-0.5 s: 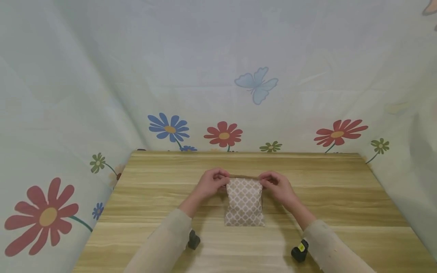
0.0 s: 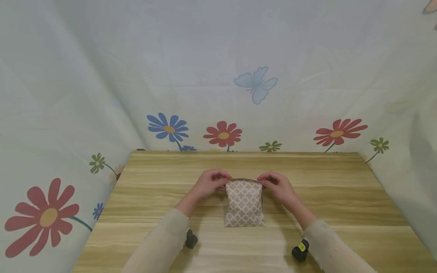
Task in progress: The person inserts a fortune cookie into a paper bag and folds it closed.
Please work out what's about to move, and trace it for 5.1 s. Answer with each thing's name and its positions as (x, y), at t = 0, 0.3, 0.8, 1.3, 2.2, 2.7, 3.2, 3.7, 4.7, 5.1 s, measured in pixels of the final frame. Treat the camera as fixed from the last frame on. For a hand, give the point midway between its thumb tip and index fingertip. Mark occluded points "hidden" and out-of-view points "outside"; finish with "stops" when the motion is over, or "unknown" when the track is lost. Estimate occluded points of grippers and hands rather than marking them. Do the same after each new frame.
right hand: (254, 179) (255, 180) (253, 175) (244, 181) (241, 182) (241, 184) (243, 184) (245, 184) (252, 185) (251, 186)

